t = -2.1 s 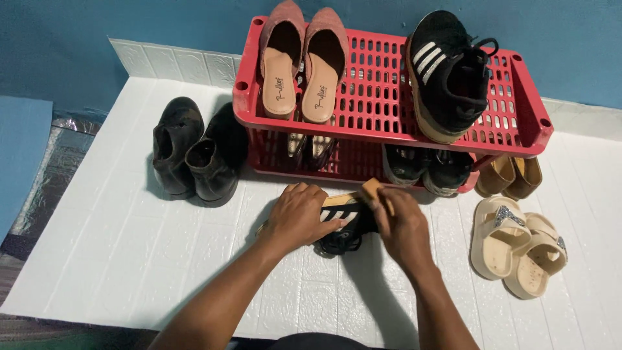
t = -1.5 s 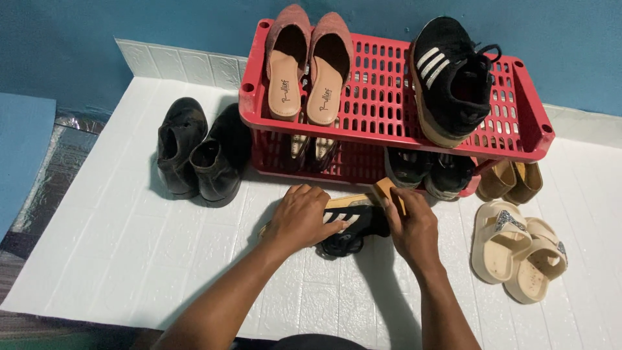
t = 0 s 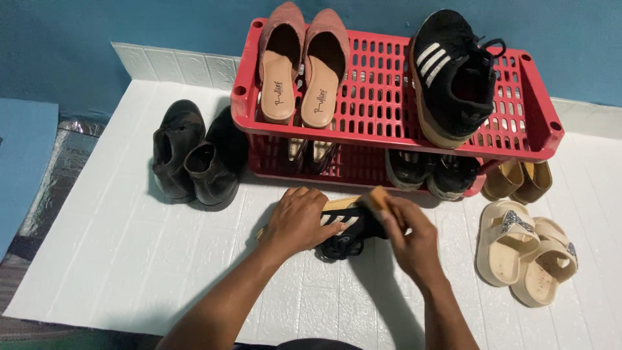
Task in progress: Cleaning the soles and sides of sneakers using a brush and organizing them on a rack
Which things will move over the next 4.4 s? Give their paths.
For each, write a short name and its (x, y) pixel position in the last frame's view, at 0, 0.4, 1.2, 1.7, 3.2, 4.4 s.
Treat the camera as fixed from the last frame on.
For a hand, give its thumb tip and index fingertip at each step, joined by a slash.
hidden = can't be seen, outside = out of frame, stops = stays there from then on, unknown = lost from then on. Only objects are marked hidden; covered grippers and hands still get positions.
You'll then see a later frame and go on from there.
wooden shoe brush: (382, 204) (391, 205) (381, 203) (389, 201) (401, 216) (403, 213)
left hand: (341, 227)/(321, 209) (343, 228)/(323, 210) (348, 224)/(334, 197) (346, 223)/(332, 199) (347, 206)/(328, 197) (345, 207)/(330, 194)
right hand: (387, 213)/(391, 199) (391, 212)/(396, 199) (380, 214)/(389, 199) (386, 209)/(397, 195) (394, 224)/(405, 206) (404, 214)/(408, 203)

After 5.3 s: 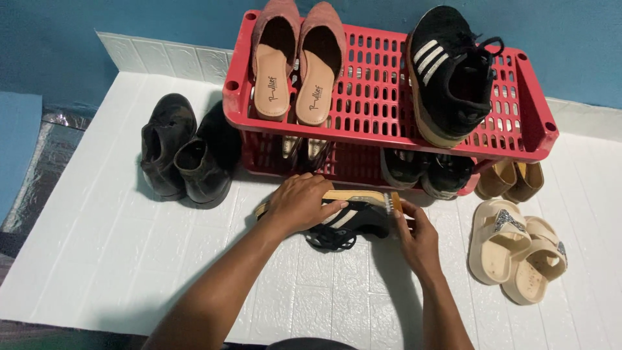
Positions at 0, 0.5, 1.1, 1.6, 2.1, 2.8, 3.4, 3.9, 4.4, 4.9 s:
black sneaker with white stripes: (328, 216) (327, 216) (328, 215) (328, 214) (319, 213) (318, 213) (335, 211) (329, 192) stops
wooden shoe brush: (395, 209) (387, 212) (366, 225) (346, 239) (378, 197) (349, 202) (409, 201) (368, 213) (349, 231) (344, 209)
left hand: (344, 206)/(327, 194) (342, 206)/(325, 194) (343, 205)/(327, 193) (344, 204)/(327, 193) (307, 210)/(295, 184) (289, 216)/(284, 200) (311, 203)/(308, 179) (314, 173)/(303, 155) (315, 170)/(301, 152) (313, 173)/(302, 159)
right hand: (398, 213)/(398, 202) (387, 221)/(393, 205) (358, 237)/(373, 217) (344, 253)/(356, 229) (378, 210)/(388, 193) (355, 215)/(361, 195) (417, 208)/(413, 194) (364, 227)/(376, 210) (347, 245)/(358, 220) (344, 226)/(351, 205)

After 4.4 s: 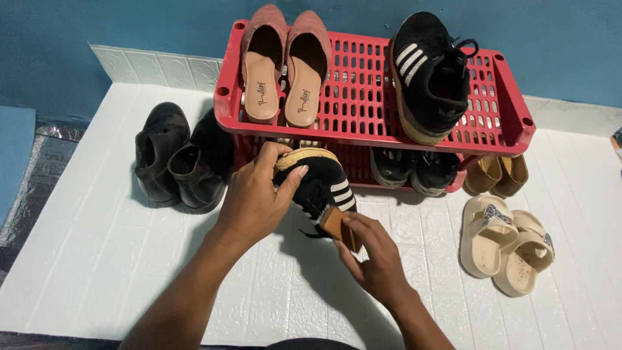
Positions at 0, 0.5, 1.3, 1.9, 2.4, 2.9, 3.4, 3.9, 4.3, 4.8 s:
black sneaker with white stripes: (317, 187) (313, 187) (317, 199) (313, 198) (311, 193) (305, 196) stops
wooden shoe brush: (339, 228) (333, 207) (333, 175) (325, 167) (345, 172) (315, 162) (323, 160) (337, 162) (322, 159) (344, 178)
left hand: (303, 169)/(289, 152) (301, 172)/(290, 158) (302, 181)/(292, 163) (298, 180)/(287, 160) (285, 175)/(276, 156) (286, 176)/(277, 153) (284, 178)/(280, 158) (277, 176)/(274, 158) (278, 173)/(273, 157) (269, 172)/(269, 152)
right hand: (338, 243)/(347, 217) (334, 224)/(340, 202) (340, 193)/(344, 167) (332, 180)/(337, 154) (347, 177)/(351, 158) (315, 177)/(320, 154) (326, 171)/(329, 148) (335, 168)/(342, 149) (321, 171)/(326, 151) (344, 186)/(350, 168)

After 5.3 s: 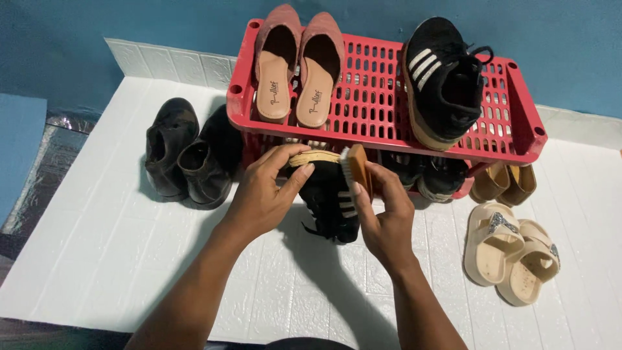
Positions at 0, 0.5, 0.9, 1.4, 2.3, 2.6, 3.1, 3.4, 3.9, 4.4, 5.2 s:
black sneaker with white stripes: (327, 192) (344, 190) (346, 188) (340, 189) (318, 198) (313, 199) (308, 189) (311, 191) (310, 199) (305, 205) (290, 216)
wooden shoe brush: (357, 171) (375, 170) (384, 172) (367, 201) (363, 198) (354, 204) (326, 206) (359, 204) (358, 208) (346, 202) (363, 207)
left hand: (309, 168)/(305, 149) (339, 157)/(331, 141) (344, 154)/(337, 140) (338, 154)/(332, 140) (286, 171)/(287, 159) (278, 168)/(281, 159) (292, 163)/(283, 160) (290, 165)/(280, 164) (278, 171)/(272, 167) (270, 186)/(268, 176) (250, 222)/(246, 207)
right hand: (355, 185)/(364, 164) (375, 186)/(383, 164) (379, 190)/(403, 163) (361, 218)/(377, 189) (365, 207)/(366, 188) (354, 214)/(358, 193) (327, 220)/(340, 192) (352, 215)/(367, 191) (358, 218)/(364, 196) (345, 212)/(351, 190) (359, 218)/(368, 198)

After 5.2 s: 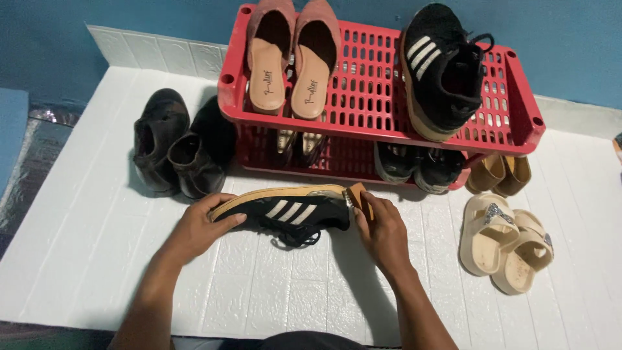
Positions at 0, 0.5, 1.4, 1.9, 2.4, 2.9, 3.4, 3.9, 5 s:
black sneaker with white stripes: (286, 211) (292, 212) (323, 202) (343, 189) (342, 192) (336, 180) (321, 175) (312, 177) (299, 176)
wooden shoe brush: (359, 201) (336, 208) (380, 179) (364, 194) (365, 168) (380, 147) (345, 184) (364, 160) (333, 167)
left hand: (245, 218)/(240, 203) (287, 215)/(281, 186) (321, 213)/(321, 167) (350, 201)/(335, 153) (332, 197)/(327, 152) (346, 219)/(320, 133) (335, 207)/(317, 126) (327, 201)/(304, 126) (308, 204)/(293, 128)
right hand: (355, 212)/(364, 192) (339, 228)/(344, 205) (384, 189)/(385, 171) (374, 214)/(375, 180) (378, 189)/(387, 161) (381, 159)/(388, 137) (353, 201)/(360, 170) (365, 178)/(375, 152) (333, 191)/(344, 161)

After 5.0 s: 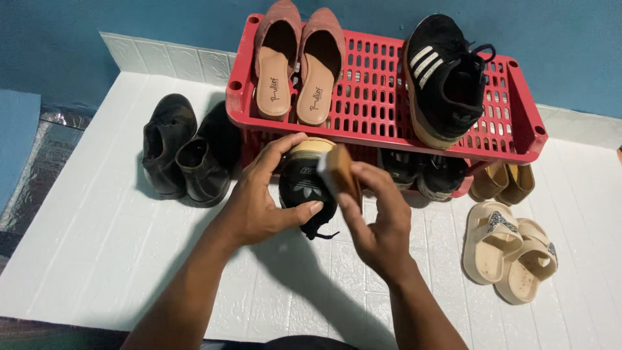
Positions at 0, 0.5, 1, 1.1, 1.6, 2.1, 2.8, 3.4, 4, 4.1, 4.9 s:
black sneaker with white stripes: (307, 183) (294, 183) (285, 185) (283, 185) (270, 187) (265, 200) (290, 202) (292, 205) (291, 212) (293, 212) (291, 198)
wooden shoe brush: (340, 175) (321, 190) (325, 183) (332, 177) (311, 193) (314, 201) (327, 203) (338, 202) (336, 202) (338, 203) (349, 200)
left hand: (315, 210)/(302, 136) (299, 208)/(286, 135) (277, 205)/(266, 137) (275, 204)/(264, 137) (258, 206)/(247, 131) (263, 213)/(234, 152) (296, 211)/(258, 168) (295, 221)/(262, 168) (299, 234)/(270, 171) (301, 237)/(271, 172) (282, 206)/(238, 168)
right hand: (339, 199)/(351, 169) (326, 209)/(340, 178) (329, 191)/(328, 177) (331, 196)/(336, 175) (316, 203)/(318, 181) (317, 214)/(317, 190) (328, 221)/(331, 196) (338, 215)/(341, 192) (340, 218)/(341, 193) (339, 217)/(342, 193) (345, 212)/(358, 189)

